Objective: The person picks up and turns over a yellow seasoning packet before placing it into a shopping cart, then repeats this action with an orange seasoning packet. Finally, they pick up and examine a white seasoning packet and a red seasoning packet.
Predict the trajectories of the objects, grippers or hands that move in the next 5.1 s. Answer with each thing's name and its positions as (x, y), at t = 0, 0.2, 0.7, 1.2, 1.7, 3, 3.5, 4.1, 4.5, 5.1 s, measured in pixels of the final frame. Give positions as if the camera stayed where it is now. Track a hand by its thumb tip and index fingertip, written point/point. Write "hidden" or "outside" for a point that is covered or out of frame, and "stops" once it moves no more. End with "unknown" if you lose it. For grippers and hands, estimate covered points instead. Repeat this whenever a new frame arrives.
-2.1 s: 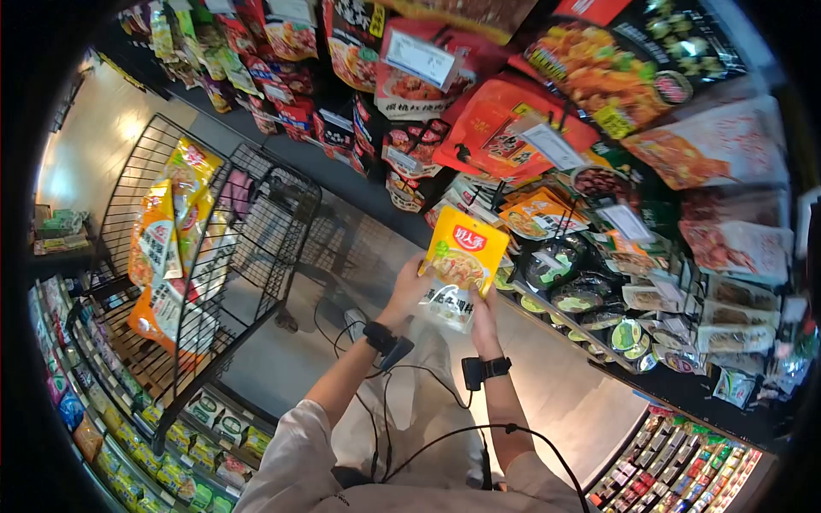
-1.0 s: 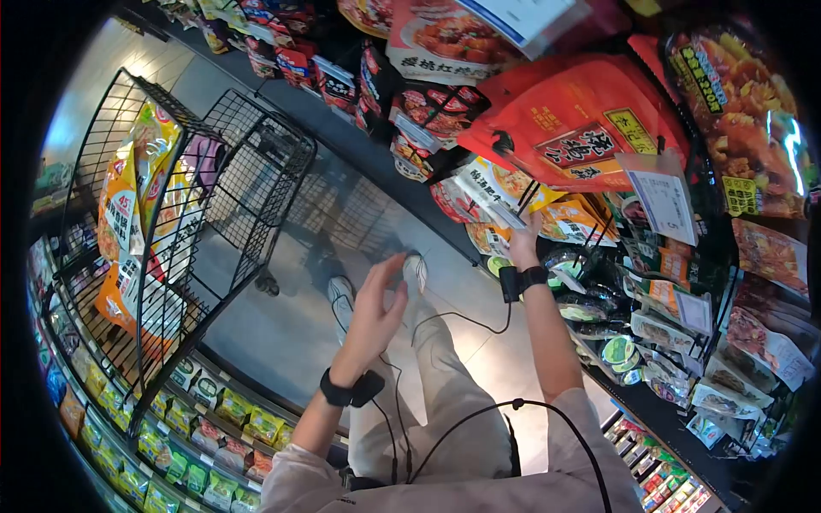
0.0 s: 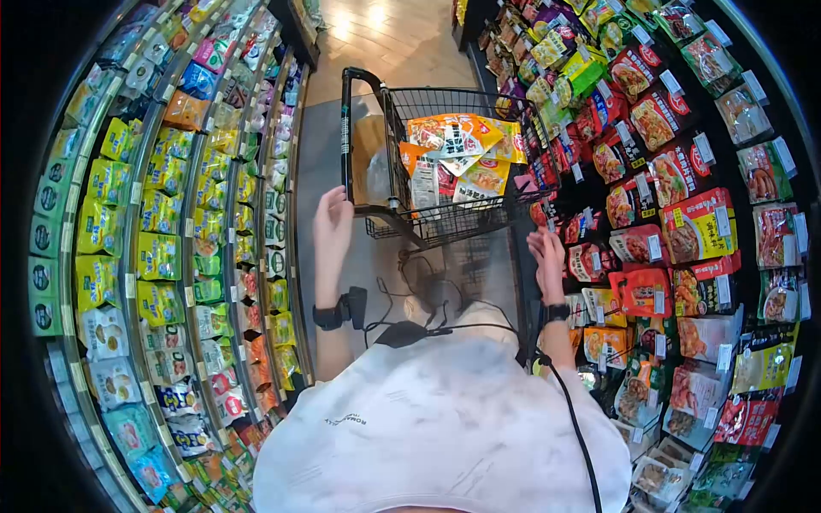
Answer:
yellow seasoning packet: (482, 181) (482, 181) (479, 187) (478, 185) (526, 130) (559, 333) (575, 329) (575, 323) (592, 314) (600, 309)
left hand: (345, 202)/(342, 189) (329, 194)/(324, 181) (317, 142)/(309, 136) (339, 119)/(329, 117) (323, 155)/(322, 147) (570, 314)/(569, 312) (582, 306)/(578, 309) (568, 298)/(571, 293) (569, 283)/(574, 276) (409, 230)/(412, 214)
right hand: (547, 234)/(540, 229) (540, 191)/(533, 186) (503, 152)/(497, 155) (503, 145)/(501, 149) (529, 137)/(532, 132) (580, 341)/(577, 338) (590, 333)/(591, 331) (593, 326)/(594, 325) (604, 320)/(603, 323) (577, 314)/(575, 315)

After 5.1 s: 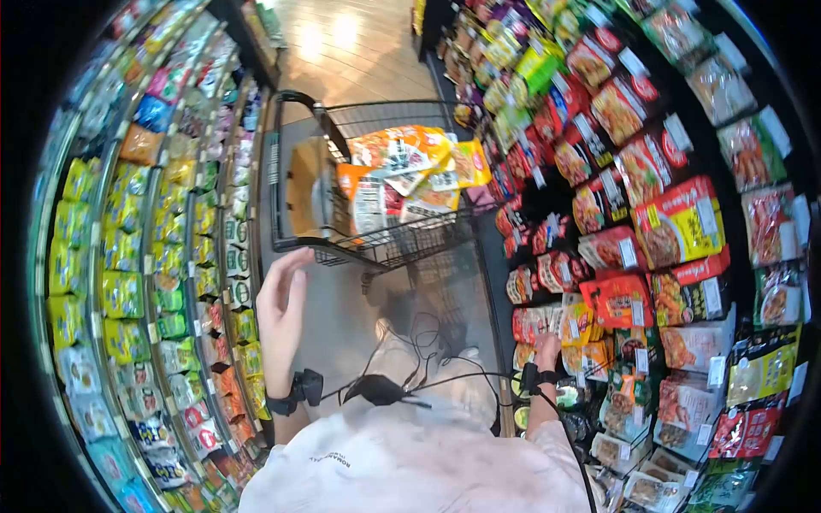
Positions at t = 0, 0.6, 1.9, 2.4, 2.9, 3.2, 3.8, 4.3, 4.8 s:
yellow seasoning packet: (463, 165) (463, 165) (464, 135) (460, 203) (569, 286) (570, 336) (561, 342) (568, 333) (571, 326)
left hand: (302, 272)/(307, 254) (274, 218)/(259, 213) (270, 170)/(258, 161) (383, 226)/(360, 179) (539, 289)/(547, 275) (562, 325)/(561, 320) (545, 334)/(547, 325) (552, 327)/(554, 317) (544, 325)/(547, 314)
right hand: (548, 330)/(547, 331) (494, 174)/(488, 170) (479, 138)/(479, 142) (505, 205)/(504, 205) (580, 298)/(597, 284) (567, 348)/(566, 338) (557, 356)/(558, 354) (560, 347)/(563, 345) (563, 341)/(565, 339)

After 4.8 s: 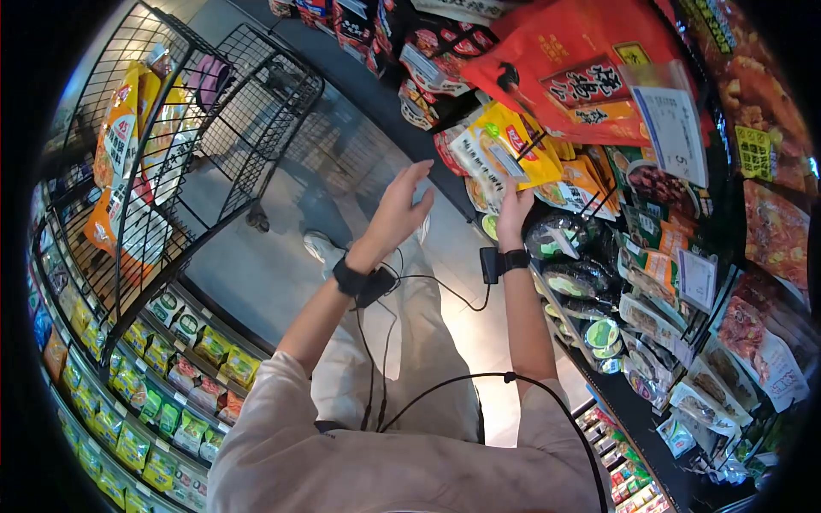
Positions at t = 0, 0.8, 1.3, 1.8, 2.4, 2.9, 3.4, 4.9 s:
yellow seasoning packet: (507, 151) (530, 147) (512, 138) stops
orange and white seasoning packet: (126, 233) (126, 233) (126, 233) (126, 233) (121, 227) (142, 206) (127, 203) (135, 106)
orange and white seasoning packet: (121, 135) (121, 135) (121, 135) (121, 135) (121, 135) (121, 135) (121, 135) (94, 152)
black wire shopping cart: (160, 173) (160, 173) (160, 173) (160, 173) (160, 173) (160, 173) (160, 173) (150, 188)
right hand: (509, 177)/(514, 170) (440, 207)/(433, 207) (157, 320)/(163, 298) (58, 333)/(64, 324) (102, 247)/(110, 233) (136, 235)/(144, 227) (117, 231)/(127, 218) (94, 170)/(103, 167)

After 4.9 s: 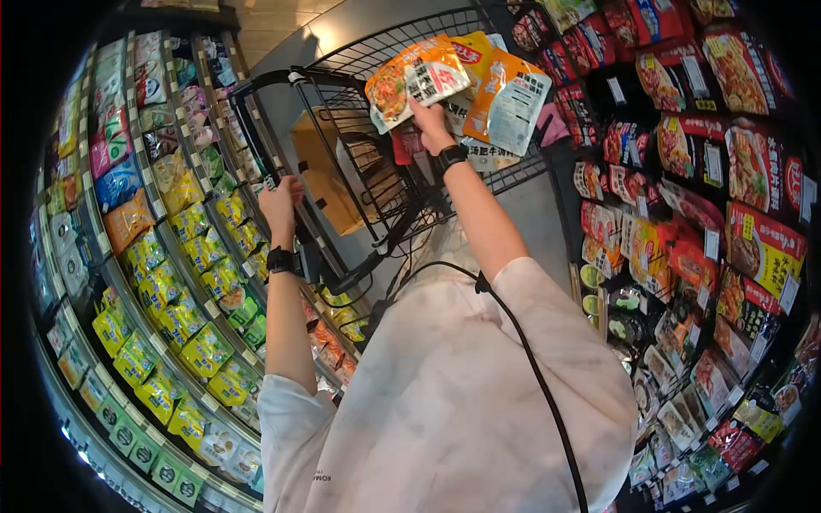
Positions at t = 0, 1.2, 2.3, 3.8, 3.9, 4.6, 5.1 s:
orange and white seasoning packet: (508, 103) (493, 107) (486, 99) (486, 99) (486, 99) (486, 99) (498, 78)
orange and white seasoning packet: (416, 81) (408, 110) (398, 118) (432, 187) stops
yellow seasoning packet: (470, 64) (470, 64) (470, 64) (470, 64) (470, 64) (428, 117) (463, 139)
black wire shopping cart: (404, 135) (432, 130) (427, 114) stops
right hand: (410, 98)/(411, 100) (511, 137)/(520, 142) (432, 124)/(424, 119) (435, 163)/(431, 162) (437, 174)/(429, 171) (468, 110)/(471, 101) (491, 105)/(527, 90)

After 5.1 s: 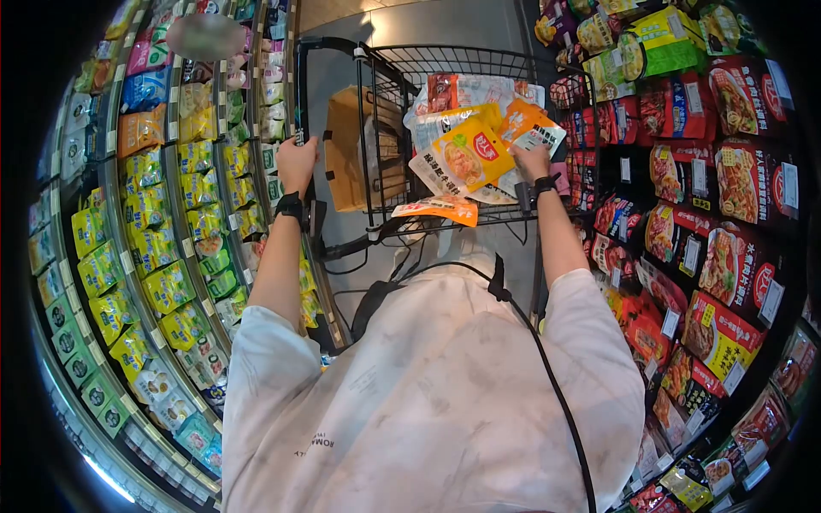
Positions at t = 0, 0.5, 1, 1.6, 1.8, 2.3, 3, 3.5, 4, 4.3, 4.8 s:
orange and white seasoning packet: (532, 131) (542, 134) (545, 234) (404, 448) (457, 477) (531, 497) (558, 437) (574, 373) (589, 367) (592, 364) (602, 361)
black wire shopping cart: (452, 139) (438, 128) (447, 127) stops
left hand: (314, 139)/(311, 151) (313, 139)/(299, 140) (288, 146)/(270, 138) (441, 358)/(453, 318) (482, 408)/(498, 377) (525, 422)/(526, 408) (555, 406)/(548, 397) (572, 354)/(565, 351) (586, 356)/(581, 353) (590, 354)/(585, 349) (580, 346)/(580, 340)
right hand: (512, 149)/(547, 146) (537, 139)/(543, 133) (569, 162)/(587, 160) (485, 320)/(494, 301) (514, 369)/(526, 353) (535, 435)/(548, 421) (556, 419)/(557, 403) (575, 374)/(575, 369) (584, 370)/(587, 367) (587, 368)/(590, 365) (601, 364)/(600, 360)

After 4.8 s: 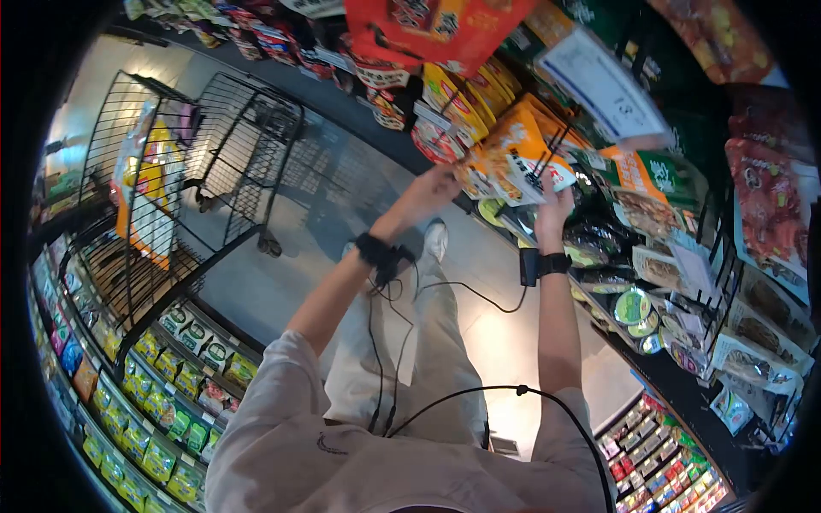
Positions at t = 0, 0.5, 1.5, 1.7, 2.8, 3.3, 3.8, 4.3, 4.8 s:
orange and white seasoning packet: (516, 163) (524, 146) stops
orange and white seasoning packet: (144, 228) (144, 228) (144, 228) (144, 228) (144, 228) (152, 231) (117, 227) hidden hidden
black wire shopping cart: (167, 192) (167, 192) (167, 192) (167, 192) (135, 206) (116, 220) (105, 235) (60, 337) (60, 337)
left hand: (458, 187)/(458, 181) (270, 360)/(266, 304) unknown
right hand: (549, 173)/(548, 170) (554, 156)/(552, 152) (286, 224)/(283, 227) (114, 341)/(117, 332) (123, 233)/(124, 189) (132, 217)/(133, 196) (99, 219)/(99, 211) unknown

